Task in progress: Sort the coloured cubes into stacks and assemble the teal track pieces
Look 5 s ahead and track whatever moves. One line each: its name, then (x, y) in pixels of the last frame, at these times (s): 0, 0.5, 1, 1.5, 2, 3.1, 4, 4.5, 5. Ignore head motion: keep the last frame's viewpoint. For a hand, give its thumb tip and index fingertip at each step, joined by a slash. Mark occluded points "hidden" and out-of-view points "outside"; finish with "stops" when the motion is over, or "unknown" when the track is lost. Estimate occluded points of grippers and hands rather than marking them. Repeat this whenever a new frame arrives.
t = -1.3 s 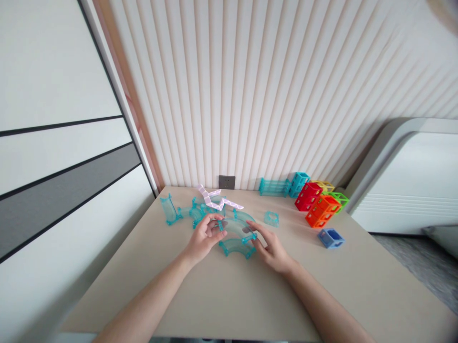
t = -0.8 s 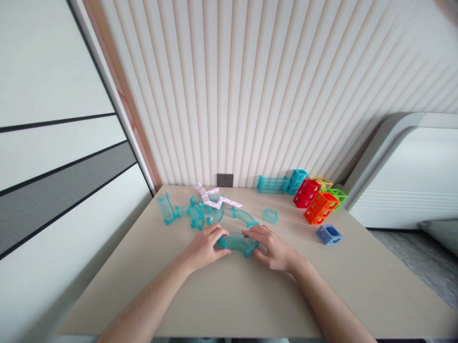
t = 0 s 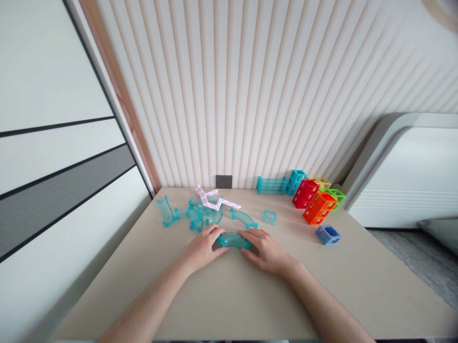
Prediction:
curved teal track piece: (244, 217) (244, 217) (244, 217) (244, 217) (244, 217) (243, 218) (232, 227) stops
left hand: (225, 247)/(227, 234) (226, 247)/(226, 231) (223, 244)/(224, 230) (220, 240)/(222, 223) (220, 240)/(221, 225) (220, 240)/(220, 230) (220, 241)/(219, 223) (223, 238)/(217, 230) (222, 237)/(217, 231)
right hand: (244, 251)/(237, 233) (243, 249)/(237, 230) (242, 249)/(238, 229) (241, 245)/(239, 229) (241, 242)/(240, 224) (253, 231)/(253, 225) (245, 238)/(245, 231) (242, 240)/(241, 227) (241, 239)/(241, 226)

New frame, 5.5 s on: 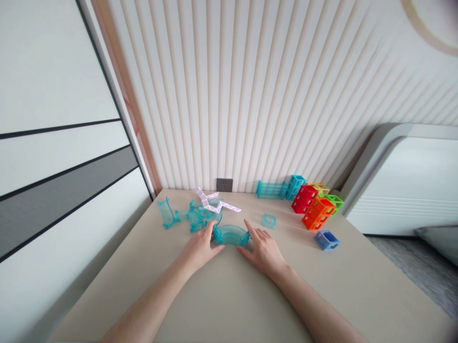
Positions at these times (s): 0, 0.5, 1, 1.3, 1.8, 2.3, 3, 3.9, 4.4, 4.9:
curved teal track piece: (231, 236) (232, 237) (232, 234) (233, 233) (233, 234) (232, 233) (232, 233) (236, 231) (258, 218) (275, 206)
curved teal track piece: (231, 239) (232, 240) (232, 237) (233, 236) (233, 237) (232, 236) (232, 236) (236, 234) (258, 220) (275, 209)
curved teal track piece: (232, 231) (233, 231) (233, 228) (234, 228) (233, 228) (233, 228) (233, 227) (238, 226) (259, 214) (276, 203)
small square teal track piece: (269, 221) (269, 221) (269, 221) (269, 221) (269, 221) (269, 221) (269, 221) (275, 219) (285, 218) (268, 223)
left hand: (221, 245)/(218, 225) (220, 244)/(219, 225) (222, 243)/(217, 223) (224, 240)/(217, 230) (224, 238)/(217, 236) (222, 242)/(216, 236) (222, 241)/(215, 239) (225, 240)/(220, 238) (253, 225)/(249, 224) (277, 222)/(273, 214)
right hand: (240, 246)/(243, 219) (240, 247)/(245, 217) (242, 241)/(249, 219) (243, 238)/(248, 231) (243, 237)/(249, 234) (241, 241)/(250, 240) (241, 244)/(248, 237) (273, 222)/(273, 221) (278, 225)/(277, 221) (264, 234)/(265, 229)

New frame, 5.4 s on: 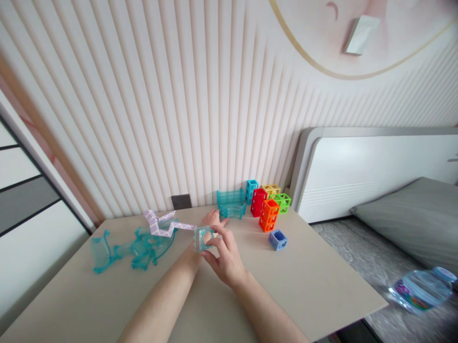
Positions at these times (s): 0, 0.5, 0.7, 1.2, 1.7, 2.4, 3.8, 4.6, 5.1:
small square teal track piece: (203, 238) (210, 232) (205, 238) (202, 243) (202, 244) (201, 241) (185, 256) stops
small square teal track piece: (145, 244) (145, 244) (145, 244) hidden hidden hidden (177, 257) stops
left hand: (230, 217)/(226, 215) (205, 248)/(210, 242) (176, 259)/(182, 254) (144, 251)/(144, 245) (145, 250)/(152, 243) (143, 246)/(146, 245) (169, 259)/(173, 254) (173, 266)/(180, 254) (172, 265)/(178, 255)
right hand: (203, 252)/(205, 245) (208, 241)/(210, 238) (204, 243)/(207, 243) (201, 250)/(206, 250) (202, 251)/(205, 250) (202, 248)/(205, 248) (190, 267)/(186, 247) stops

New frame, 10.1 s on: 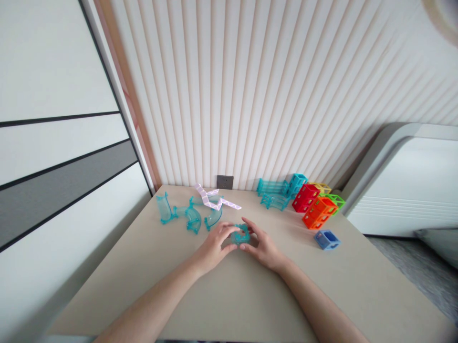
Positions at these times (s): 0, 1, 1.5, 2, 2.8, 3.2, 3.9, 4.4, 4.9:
small square teal track piece: (242, 234) (241, 243) (241, 243) (241, 243) (241, 242) (241, 240) (251, 230) stops
small square teal track piece: (240, 236) (239, 245) (241, 245) (240, 245) (240, 244) (240, 243) (250, 233) stops
left hand: (235, 244)/(240, 231) (234, 254)/(239, 239) (233, 254)/(239, 240) (232, 253)/(238, 236) (233, 253)/(237, 235) (233, 253)/(237, 233) (223, 233)/(229, 227) (174, 209)/(169, 206) (176, 209)/(169, 216)
right hand: (241, 246)/(242, 219) (240, 257)/(237, 232) (242, 256)/(236, 233) (242, 257)/(236, 233) (242, 256)/(238, 230) (242, 254)/(238, 228) (252, 241)/(250, 219) stops

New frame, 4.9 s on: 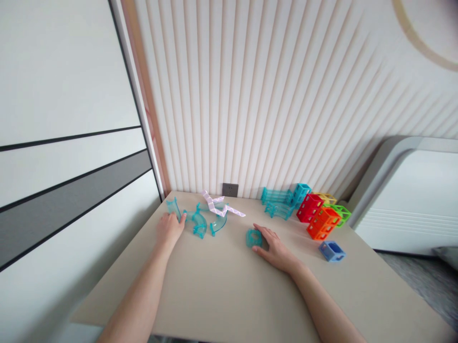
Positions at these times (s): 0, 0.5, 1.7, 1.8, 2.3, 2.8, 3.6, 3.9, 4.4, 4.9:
wavy teal track half: (174, 211) (175, 211) (178, 207) (178, 207) (177, 204) (176, 201) (181, 201) (179, 193) (232, 202) (240, 219)
wavy teal track half: (218, 208) (218, 208) (218, 208) (218, 208) (218, 208) (209, 209) (234, 199) (245, 216) (249, 219) (247, 222)
pink zigzag strip: (222, 211) (220, 209) (219, 197) (219, 197) (222, 201) stops
left hand: (184, 214)/(177, 221) (182, 214)/(177, 220) (179, 215)/(179, 212) (179, 215)/(179, 213) (178, 213)/(178, 209) (179, 210)/(178, 205) (182, 209)/(183, 204) (181, 205)/(181, 197) (225, 215)/(225, 202) (238, 233)/(242, 221)
right hand: (254, 246)/(253, 225) (234, 223)/(231, 215) (232, 201)/(230, 199) (234, 202)/(232, 200) (225, 207)/(220, 202) (211, 210)/(213, 205) (224, 205)/(225, 207) (236, 227)/(237, 227) (251, 224)/(248, 228) (250, 225)/(247, 229)

